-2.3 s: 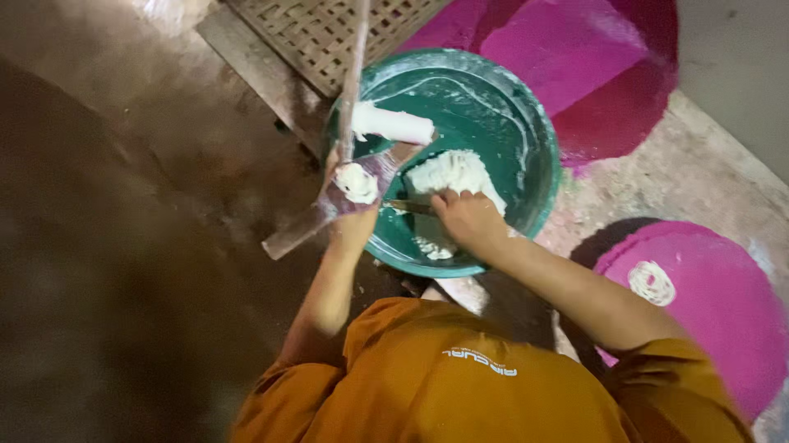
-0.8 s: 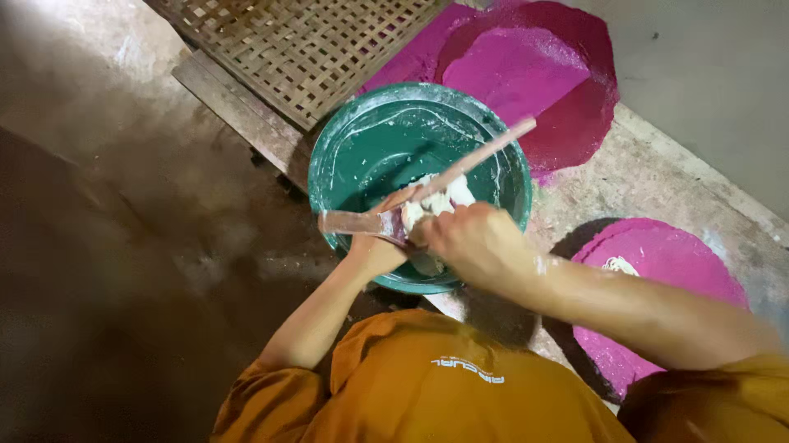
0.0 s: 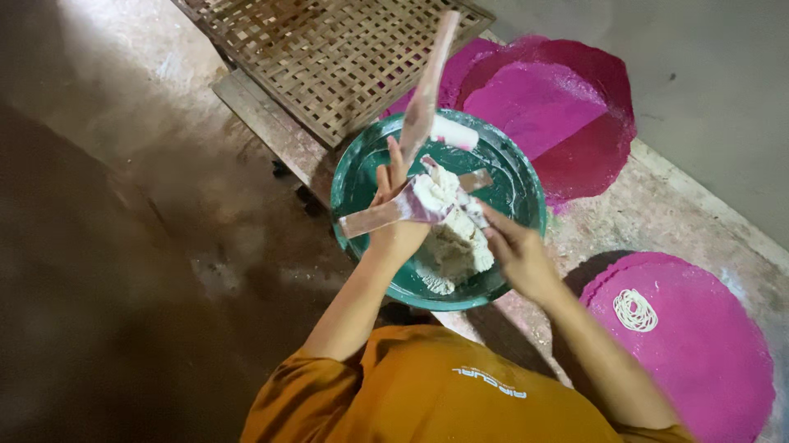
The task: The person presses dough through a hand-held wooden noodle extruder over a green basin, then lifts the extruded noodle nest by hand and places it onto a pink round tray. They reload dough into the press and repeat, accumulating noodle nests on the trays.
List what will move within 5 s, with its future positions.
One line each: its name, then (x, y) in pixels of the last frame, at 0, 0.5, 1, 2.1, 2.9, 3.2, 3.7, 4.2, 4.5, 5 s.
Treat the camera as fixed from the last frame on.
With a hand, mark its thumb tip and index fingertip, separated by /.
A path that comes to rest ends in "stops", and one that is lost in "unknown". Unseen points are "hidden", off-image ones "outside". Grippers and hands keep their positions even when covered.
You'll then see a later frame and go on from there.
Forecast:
wooden noodle press barrel with handles: (425, 199) (427, 195) (426, 240) (411, 200) (505, 267) (616, 387) (680, 440) outside (691, 424) (700, 422)
wooden press plunger with white piston: (422, 121) (449, 157) (466, 213) (439, 142) (600, 225) outside outside outside (739, 426) (746, 423)
small wooden spatula: (475, 217) (491, 195) (459, 250) (454, 258) (472, 300) (477, 313) stops
left hand: (437, 203)/(428, 165) (453, 205)/(425, 148) (444, 256)/(446, 218) (437, 226)/(410, 159) (513, 302)/(530, 290) (640, 431)/(646, 392) outside (718, 343)/(772, 353) (661, 290)/(673, 307) (672, 289)/(685, 306)
right hand: (488, 231)/(483, 202) (516, 211)/(514, 205) (476, 267)/(471, 253) (468, 277)/(456, 243) (650, 323)/(652, 237) outside outside outside outside outside

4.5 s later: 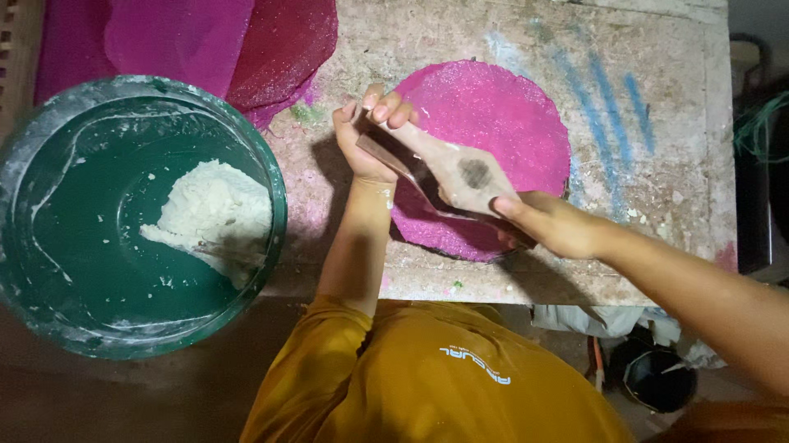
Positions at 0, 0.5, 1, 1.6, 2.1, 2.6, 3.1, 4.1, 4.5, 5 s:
wooden noodle press barrel with handles: (444, 201) (445, 195) (454, 189) (477, 169) (503, 232) (497, 218) (512, 212) (493, 188) (481, 175) (491, 164)
wooden press plunger with white piston: (472, 174) (472, 169) (487, 163) (518, 160) (542, 207) (531, 201) (547, 197) (521, 160) (507, 148) (517, 137)
left hand: (348, 104)/(367, 112) (354, 95)/(373, 104) (386, 93)/(419, 98) (402, 198)/(398, 166) (425, 119)/(453, 140) (428, 114)/(448, 137) (450, 109)/(479, 124) (404, 78)/(445, 87) (395, 75)/(421, 103) (407, 65)/(432, 92)
right hand: (501, 203)/(506, 238) (501, 197)/(504, 230) (514, 189)/(523, 224) (537, 191)/(528, 219) (564, 234)/(566, 273) (553, 232)/(550, 256) (570, 227)/(571, 257) (548, 184)/(541, 229) (529, 170)/(535, 198) (540, 161)/(546, 183)

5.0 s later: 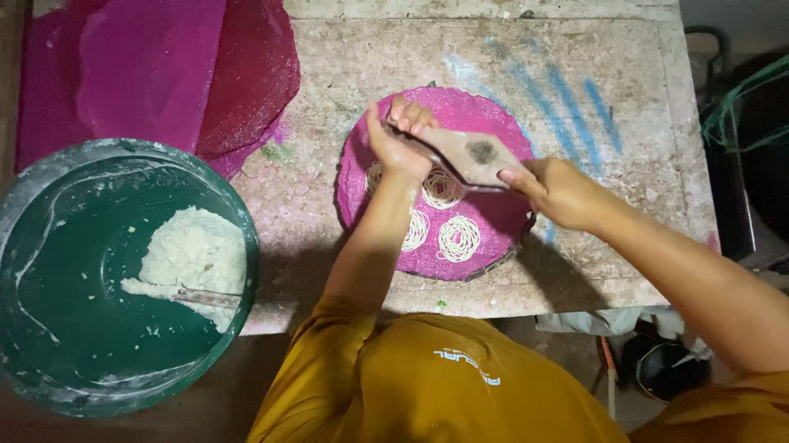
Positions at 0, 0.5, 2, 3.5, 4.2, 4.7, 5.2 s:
wooden noodle press barrel with handles: (459, 181) (461, 163) (506, 208) (340, 315) outside (22, 352) (13, 370)
wooden press plunger with white piston: (480, 153) (491, 141) (530, 189) (415, 313) (168, 342) outside outside
left hand: (367, 96)/(394, 119) (426, 127)/(453, 157) (432, 123)/(458, 146) (429, 384)/(446, 368) outside (54, 335)/(38, 328) (38, 335)/(3, 339)
right hand: (503, 174)/(515, 192) (514, 166)/(527, 190) (557, 214)/(563, 235) (484, 340)/(514, 264) (196, 304)/(183, 267) (179, 292)/(166, 259) (134, 271)/(138, 255)

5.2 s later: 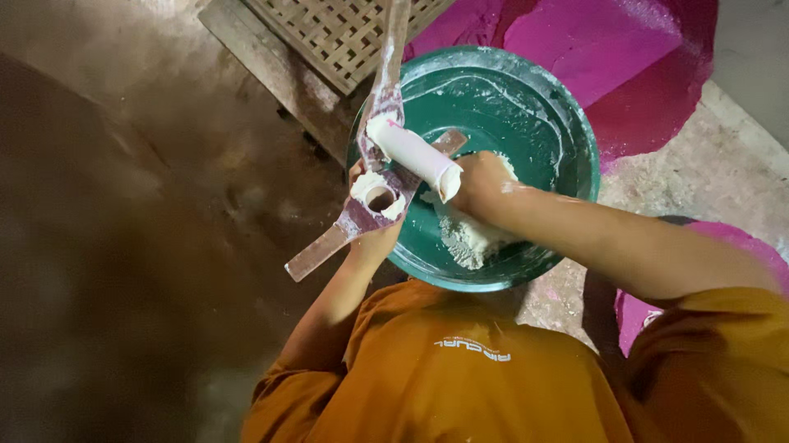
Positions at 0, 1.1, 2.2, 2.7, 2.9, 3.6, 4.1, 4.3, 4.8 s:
wooden noodle press barrel with handles: (377, 201) (394, 193) (439, 165) (452, 166) (455, 182) (466, 197) (435, 165) (457, 171) (439, 152)
wooden press plunger with white piston: (387, 126) (410, 120) (474, 83) (483, 85) (503, 104) (536, 152) (473, 101) (499, 85) (481, 71)
small wooden spatula: hidden (520, 257) (495, 210) (498, 209) (541, 200) (533, 200) (514, 176) (495, 191) (494, 202)
left hand: (410, 194)/(396, 179) (424, 188)/(396, 153) (469, 155)/(445, 109) (480, 156)/(419, 90) (473, 165)/(438, 92) (478, 220)/(481, 162) (466, 178)/(462, 144) (476, 175)/(458, 117) (468, 153)/(443, 103)
right hand: (446, 191)/(453, 181) (553, 266)/(526, 253) (521, 249)/(511, 212) (528, 244)/(519, 207) (583, 224)/(558, 208) (641, 229)/(612, 211) (592, 222)/(583, 201) (518, 219)/(512, 179) (532, 238)/(518, 204)

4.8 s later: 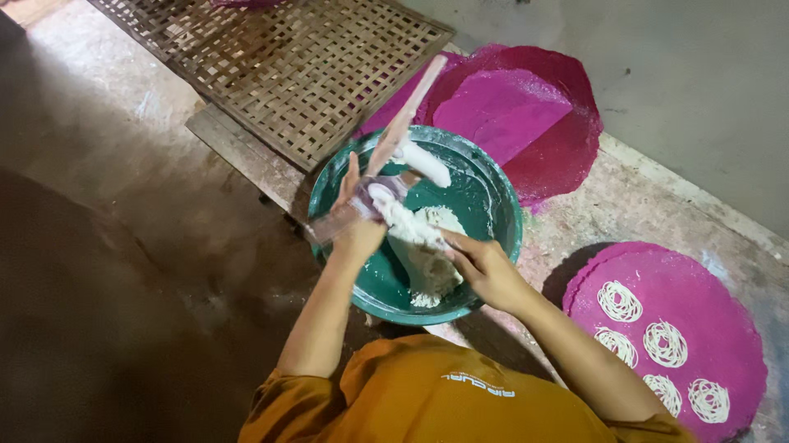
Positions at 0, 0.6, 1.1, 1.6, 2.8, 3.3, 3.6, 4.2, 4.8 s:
wooden noodle press barrel with handles: (374, 201) (475, 295) (554, 394) (704, 392) outside outside outside outside (752, 434)
wooden press plunger with white piston: (394, 138) (603, 263) outside outside outside outside outside outside outside
round pink mesh tray: (666, 341) (666, 341) (666, 341) (666, 341) (675, 369) (703, 371) stops
left hand: (395, 198)/(371, 164) (488, 327)/(497, 300) (575, 426)/(591, 403) (655, 380)/(658, 317) (679, 288)/(682, 267) (749, 352)/(767, 360) (703, 326)/(718, 340) (731, 333)/(747, 351) (692, 376)/(687, 383)
right hand: (455, 259)/(439, 233) (618, 259)/(629, 186) outside/(659, 441) outside outside outside outside outside outside

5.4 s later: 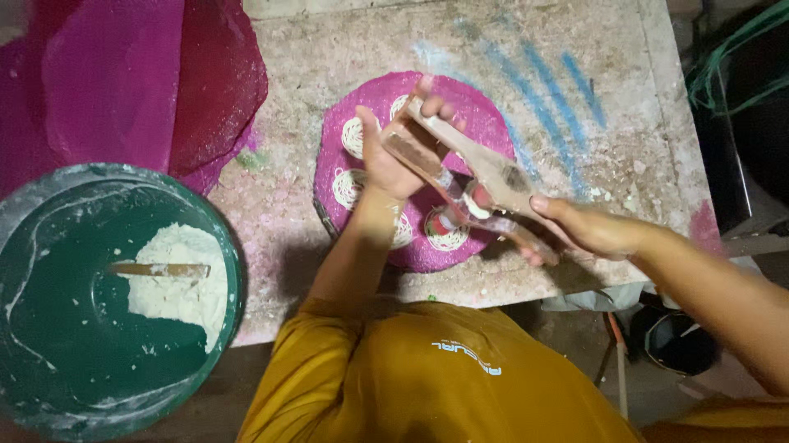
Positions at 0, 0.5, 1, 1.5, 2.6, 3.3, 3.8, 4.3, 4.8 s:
wooden noodle press barrel with handles: (466, 204) (461, 171) (469, 164) (477, 151) (454, 127) (468, 91) (468, 79) (555, 130) (571, 195)
wooden press plunger with white piston: (510, 180) (492, 153) (502, 147) (511, 137) (483, 104) (495, 72) (500, 69) (576, 141) (548, 194)
left hand: (354, 113)/(423, 92) (374, 84)/(400, 100) (380, 76)/(407, 91) (437, 123)/(447, 143) (372, 36)/(399, 58) (383, 3)/(415, 15) (432, 56)/(447, 70) (380, 156)/(373, 118) (331, 234)/(317, 213)
right hand: (535, 198)/(523, 244) (512, 168)/(534, 211) (523, 164)/(541, 202) (532, 157)/(547, 193) (506, 114)/(516, 149) (519, 87)/(531, 113) (522, 89)/(529, 112) (577, 169)/(576, 172) (552, 205)/(577, 196)

